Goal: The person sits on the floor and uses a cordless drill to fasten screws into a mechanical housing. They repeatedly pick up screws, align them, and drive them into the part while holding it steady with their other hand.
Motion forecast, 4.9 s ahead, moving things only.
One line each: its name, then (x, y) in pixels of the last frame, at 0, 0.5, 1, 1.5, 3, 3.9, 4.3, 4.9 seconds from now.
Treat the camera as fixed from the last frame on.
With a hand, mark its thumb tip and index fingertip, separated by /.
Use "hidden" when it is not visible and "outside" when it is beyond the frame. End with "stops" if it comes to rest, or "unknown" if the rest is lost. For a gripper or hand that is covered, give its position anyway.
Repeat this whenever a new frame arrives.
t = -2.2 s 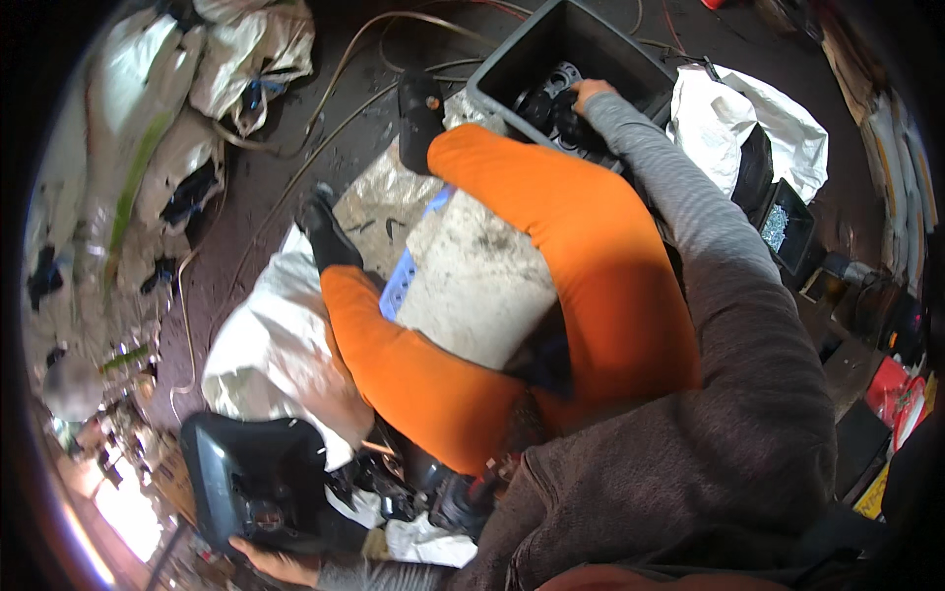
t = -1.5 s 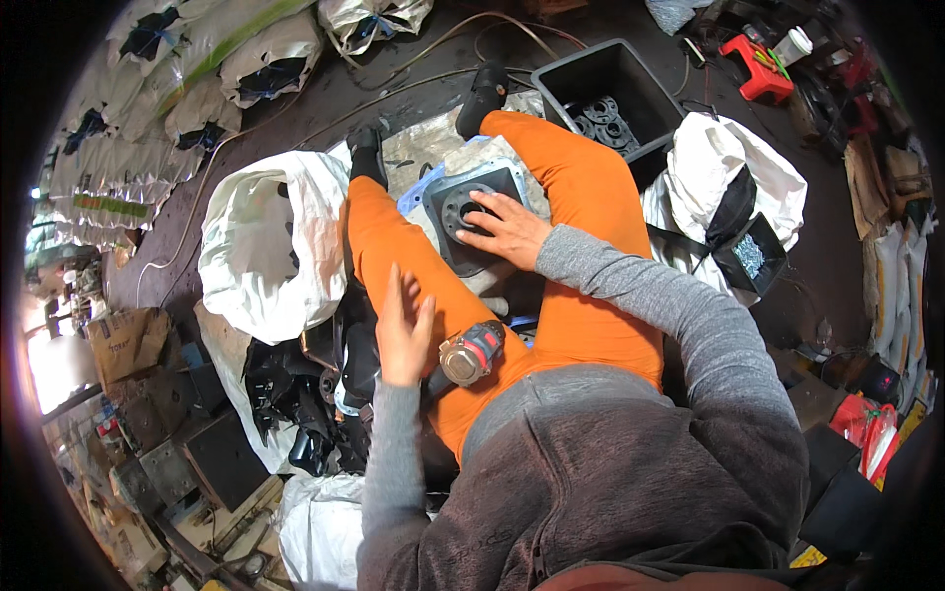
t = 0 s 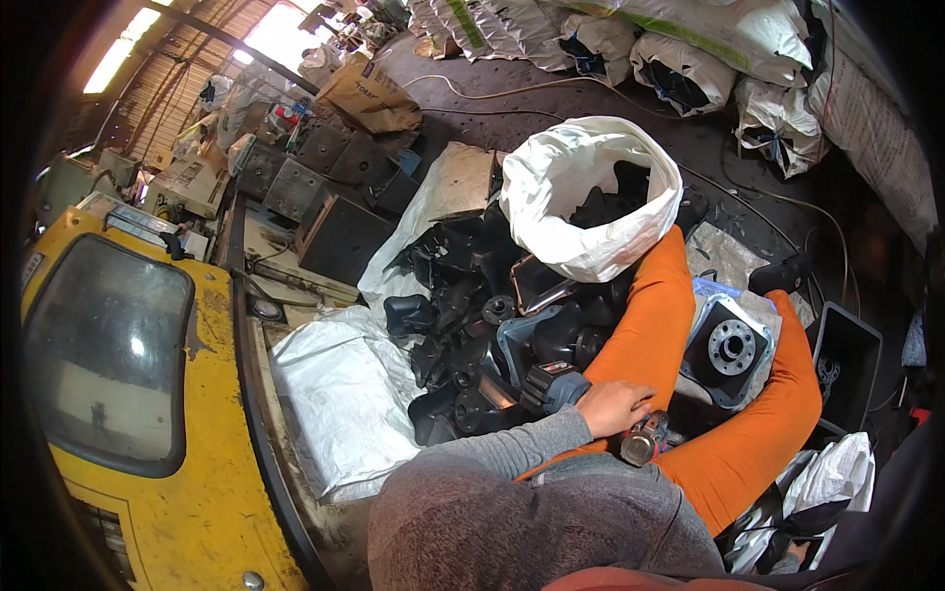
cordless drill: (620, 426) (623, 429) (632, 428) (627, 438) (689, 429) (711, 424) (686, 387) (707, 329)
round black flange with holes: (731, 347) (731, 347) (731, 347) (731, 347) (731, 347) (731, 347) (731, 347) (708, 347)
handful of silver screws: hidden hidden hidden (783, 564) (773, 424) (727, 400) (720, 403) hidden
left hand: (646, 409)/(649, 393) (649, 410)/(652, 393) (645, 405)/(647, 389) (618, 397)/(621, 386) (638, 440)/(679, 376) (656, 434)/(697, 372) (641, 402)/(664, 374) (662, 346)/(681, 330)
right hand: (793, 527)/(795, 529) (807, 525)/(803, 525) (802, 557)/(799, 551) (798, 573)/(795, 564) (787, 414)/(796, 385) (738, 380)/(743, 355) (732, 380)/(733, 354) (740, 363)/(727, 367)

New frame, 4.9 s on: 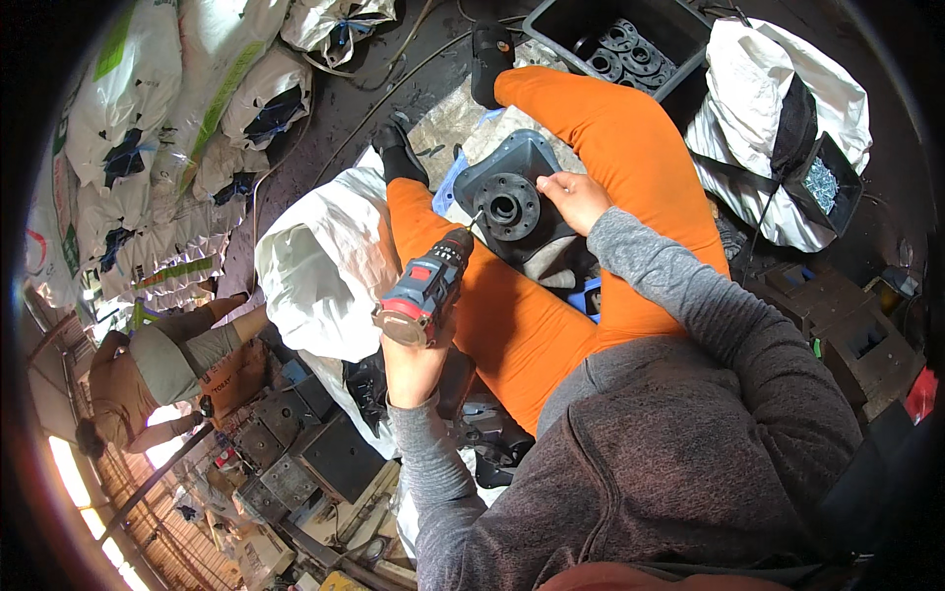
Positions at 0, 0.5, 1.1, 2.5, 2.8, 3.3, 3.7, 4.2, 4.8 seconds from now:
cordless drill: (425, 291) (405, 268) (406, 245) (480, 340) (474, 346) (472, 355) (478, 351) (503, 353) (434, 305)
handful of silver screws: hidden hidden hidden (575, 238) (573, 241) (568, 270) (557, 265) (557, 273) hidden
left hand: (450, 314)/(441, 287) (433, 295)/(424, 270) (430, 275)/(424, 255) (511, 368)/(503, 344) (508, 369)/(500, 344) (503, 375)/(494, 350) (506, 369)/(497, 348) (513, 380)/(484, 320) (451, 326)/(446, 300)
right hand: (535, 179)/(540, 188) (504, 192)/(520, 202) (510, 189)/(528, 202) (565, 209)/(535, 213) (559, 221)/(531, 218) (542, 246)/(527, 248) (542, 233)/(529, 240) (537, 238)/(523, 248) (521, 181)/(525, 189)

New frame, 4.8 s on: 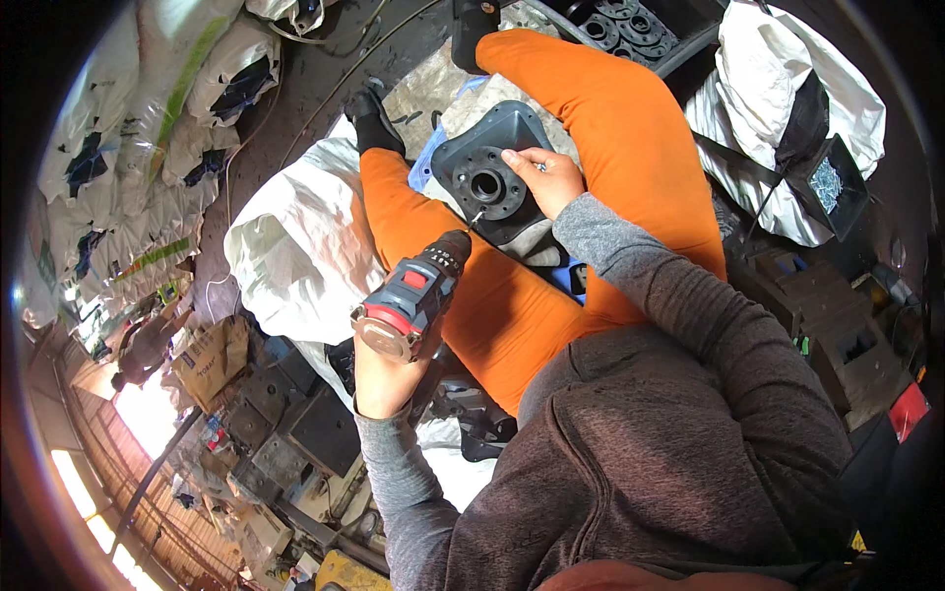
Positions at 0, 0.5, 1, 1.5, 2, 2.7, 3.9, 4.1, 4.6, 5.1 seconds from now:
cordless drill: (412, 298) (428, 276) (431, 274) (430, 317) (463, 340) (455, 337) (440, 266) (444, 261) (495, 231) (456, 306)
handful of silver screws: hidden hidden hidden (552, 177) (556, 220) (560, 237) hidden hidden hidden (574, 177)
left hand: (430, 320)/(424, 293) (433, 308)/(425, 279) (439, 313)/(429, 271) (464, 341)/(458, 313) (501, 360)/(494, 337) (489, 368)/(483, 345) (460, 298)/(460, 270) (474, 294)/(462, 257) (491, 271)/(469, 219) (487, 336)/(463, 304)
right hand: (504, 156)/(508, 164) (503, 161)/(507, 176) (504, 164)/(505, 176) (533, 154)/(514, 151) (541, 192)/(515, 185) (528, 205)/(524, 223) (516, 164)/(510, 165) (512, 166)/(511, 166) (526, 162)/(525, 162) (546, 151)/(531, 144)

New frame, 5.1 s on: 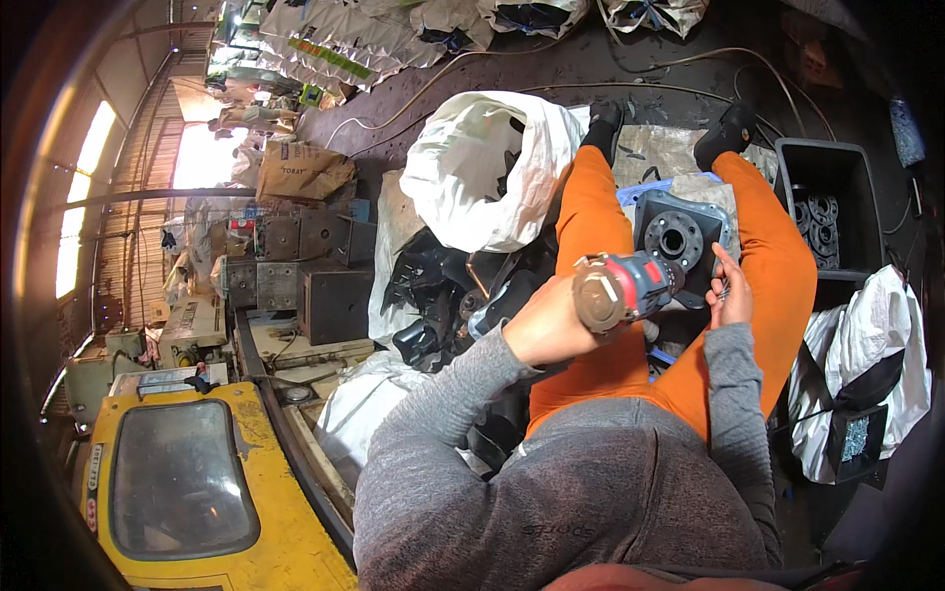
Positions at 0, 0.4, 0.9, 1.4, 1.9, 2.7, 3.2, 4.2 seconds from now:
cordless drill: (620, 290) (586, 314) (594, 306) (603, 260) (628, 224) (642, 232) (591, 383) (591, 363)
black square horn housing: (679, 244) (682, 239) (682, 239) (687, 236) (677, 239) (676, 239) (688, 212) hidden
round black flange with holes: (672, 239) (675, 239) (675, 239) (671, 240) (659, 243) (664, 244) (716, 242) hidden
handful of silver screws: (722, 291) (703, 304) (698, 310) (702, 298) hidden hidden hidden hidden
left hand: (621, 327)/(623, 293) (600, 351)/(615, 331) (608, 339)/(621, 324) (616, 294)/(635, 271) (628, 254)/(636, 233) (643, 258)/(648, 231) (581, 395)/(601, 338) (485, 351)/(482, 353)
right hand: (722, 259)/(714, 246) (708, 280)/(704, 265) (702, 275)/(695, 270) (709, 267)/(695, 255) (680, 250)/(674, 256) (678, 253)/(675, 260) (730, 248)/(727, 254) (769, 253)/(750, 250)

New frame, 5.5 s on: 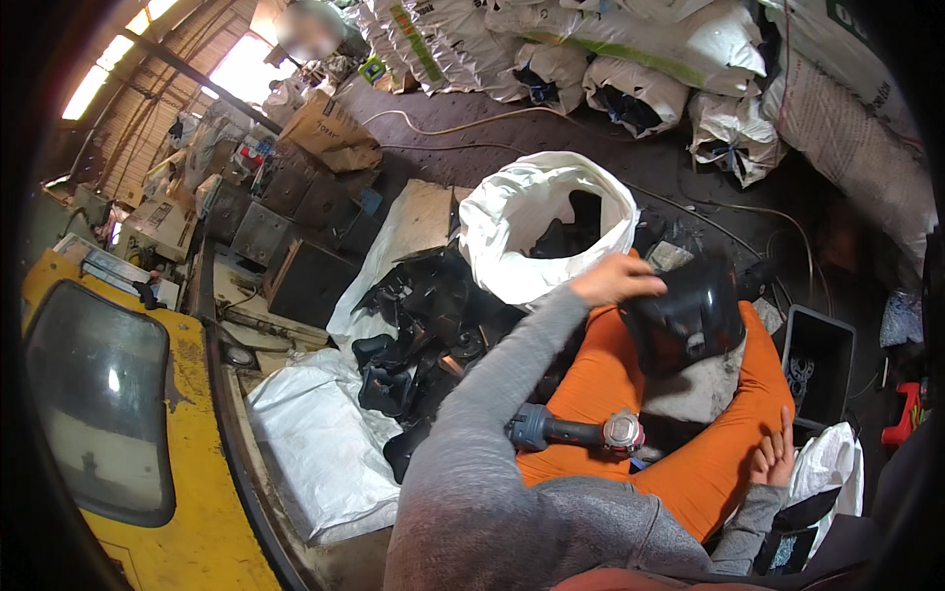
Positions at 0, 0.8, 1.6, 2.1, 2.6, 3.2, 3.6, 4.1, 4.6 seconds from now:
cordless drill: (580, 433) (580, 433) (580, 433) (580, 433) (580, 433) (586, 473) (564, 409) (609, 423) (584, 413)
handful of silver screws: hidden hidden hidden hidden hidden hidden (706, 434) (690, 446) (677, 453)
black square horn housing: (684, 315) (681, 385) stops
left hand: (654, 288)/(647, 287) (648, 372)/(652, 355) (619, 386)/(622, 383) (640, 393)/(641, 388) (614, 427)/(617, 419) (566, 479)/(599, 443) (563, 450)/(581, 427) (600, 466)/(620, 440) (573, 455)/(596, 422)
right hand: (790, 432)/(787, 411) (786, 519)/(792, 521) (777, 361)/(780, 350) (801, 372)/(807, 371) (709, 396)/(708, 376) (701, 405)/(703, 387) (719, 418)/(711, 391) (706, 426)/(690, 399) (682, 427)/(673, 414)

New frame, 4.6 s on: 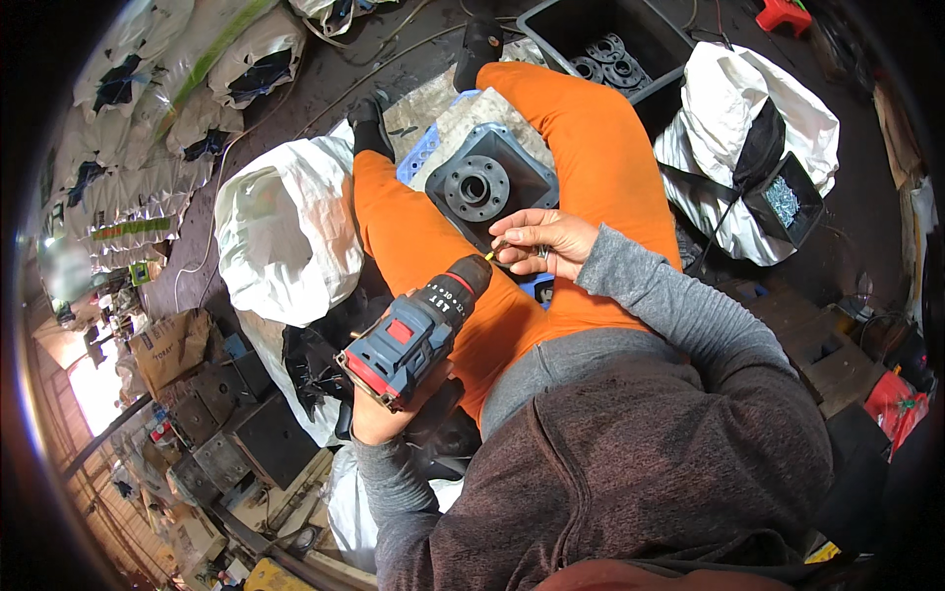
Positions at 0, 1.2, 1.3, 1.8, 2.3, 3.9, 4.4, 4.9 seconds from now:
cordless drill: (415, 332) (375, 227) (369, 228) (378, 220) (386, 214) (433, 290) (409, 305) (391, 287)
handful of silver screws: (540, 251) hidden hidden hidden hidden (532, 230) (545, 237) hidden
round black flange with holes: (477, 188) (464, 197) (461, 197) (461, 200) (469, 198) (479, 188) stops
left hand: (442, 373)/(425, 331) (398, 261)/(395, 234) (394, 264)/(391, 236) (400, 253)/(395, 230) (406, 251)/(401, 234) (460, 323)/(456, 296) (435, 346)/(427, 319) (420, 320)/(415, 294)
right hand: (511, 232)/(493, 230) (478, 176)/(483, 188) (471, 174)/(477, 185) (467, 176)/(477, 186) (474, 176)/(489, 183) (509, 183)/(479, 212) (509, 225)/(493, 226) (522, 193)/(509, 197)

